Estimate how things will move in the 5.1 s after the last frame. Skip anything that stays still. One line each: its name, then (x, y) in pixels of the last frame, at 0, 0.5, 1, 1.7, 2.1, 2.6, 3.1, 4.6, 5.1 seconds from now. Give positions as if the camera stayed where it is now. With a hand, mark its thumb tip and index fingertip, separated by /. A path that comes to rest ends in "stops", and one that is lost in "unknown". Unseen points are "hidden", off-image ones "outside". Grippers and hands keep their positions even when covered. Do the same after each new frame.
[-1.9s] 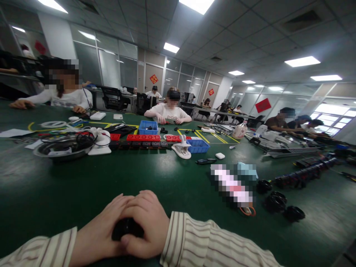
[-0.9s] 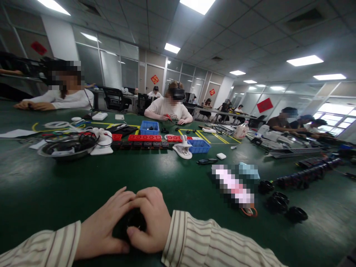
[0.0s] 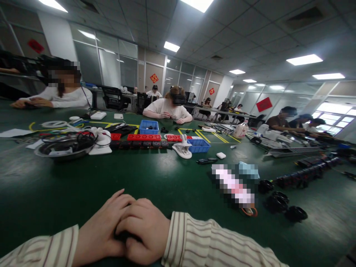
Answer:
black round plastic ring part: (126, 237) (128, 227) (132, 231) (131, 226) (134, 222) (142, 225) (135, 220) stops
left hand: (130, 243)/(141, 216) (129, 237)/(136, 222) (132, 247)/(143, 212) (128, 234)/(141, 216) (135, 239)/(141, 210) (136, 255)/(140, 212) (134, 240)/(139, 218) (136, 234)/(136, 214) (128, 239)/(144, 213)
right hand: (119, 249)/(117, 235) (106, 243)/(130, 220) (129, 244)/(121, 218) (124, 235)/(126, 217) (127, 230)/(134, 204) (131, 213)/(147, 200) (125, 225)/(139, 213) (121, 235)/(135, 202) (124, 235)/(123, 224)

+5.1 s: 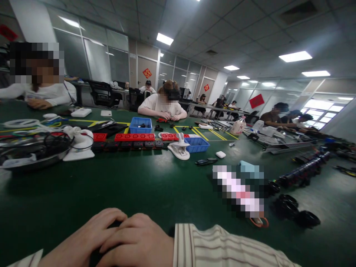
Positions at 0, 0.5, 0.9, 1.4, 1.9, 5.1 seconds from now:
black round plastic ring part: (119, 250) (118, 249) (98, 266) outside outside (132, 266)
left hand: outside/(133, 238) outside/(118, 240) outside/(126, 260) outside/(122, 263) outside/(135, 249) unknown
right hand: outside outside/(118, 233) outside outside/(103, 262) outside unknown

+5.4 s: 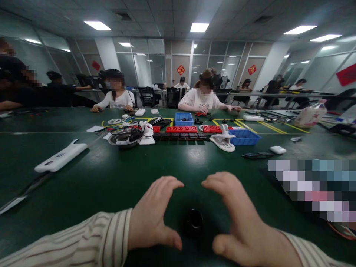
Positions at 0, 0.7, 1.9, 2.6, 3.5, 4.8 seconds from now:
black round plastic ring part: (194, 222) (174, 224) (183, 234) (174, 230) hidden (186, 232)
left hand: (191, 244)/(183, 188) (188, 250)/(198, 224) (192, 247)/(193, 223) (185, 250)/(197, 224) (188, 251)/(201, 223) (193, 251)/(200, 219)
right hand: (221, 261)/(206, 194) (186, 255)/(179, 242) (176, 260)/(184, 217) (186, 261)/(176, 244) (179, 264)/(174, 248) outside/(185, 215)

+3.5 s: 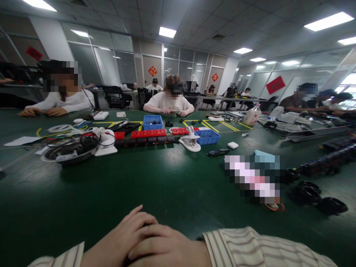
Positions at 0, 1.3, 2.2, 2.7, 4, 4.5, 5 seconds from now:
black round plastic ring part: hidden (147, 253) (145, 252) (135, 249) (147, 246) (136, 246) (147, 240)
left hand: outside/(162, 238) outside/(162, 233) outside/(156, 231) (140, 266)/(154, 244) outside/(160, 227) (147, 264)/(152, 240) (151, 264)/(155, 230)
right hand: outside outside/(143, 235) outside/(135, 237) outside/(134, 261) outside/(138, 234) outside outside/(139, 230)

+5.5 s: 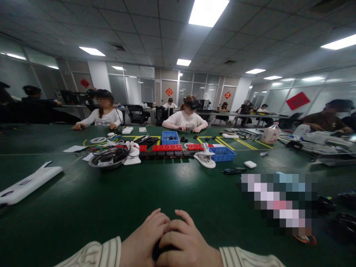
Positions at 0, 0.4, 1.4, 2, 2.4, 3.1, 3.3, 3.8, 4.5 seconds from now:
black round plastic ring part: (160, 251) (169, 244) (165, 250) (157, 249) (165, 251) (160, 252) (166, 251) (155, 250) hidden
left hand: outside/(175, 242) (172, 266)/(177, 233) outside/(175, 240) outside/(176, 239) outside/(175, 243) outside/(180, 230) outside/(179, 233) outside/(176, 245) outside/(177, 248)
right hand: outside/(156, 262) (160, 260)/(164, 228) (156, 266)/(163, 233) outside (169, 255)/(166, 236) outside/(156, 247) outside/(161, 235) outside outside/(155, 260)

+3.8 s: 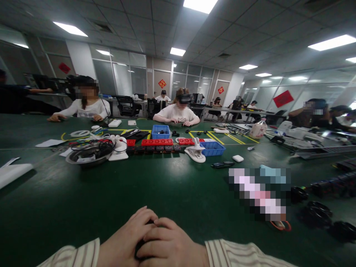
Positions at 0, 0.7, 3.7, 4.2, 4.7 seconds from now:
black round plastic ring part: (141, 248) hidden (162, 240) stops
right hand: outside outside/(140, 259) (248, 174)/(242, 172) (269, 194)/(272, 176) (300, 186)/(295, 178)

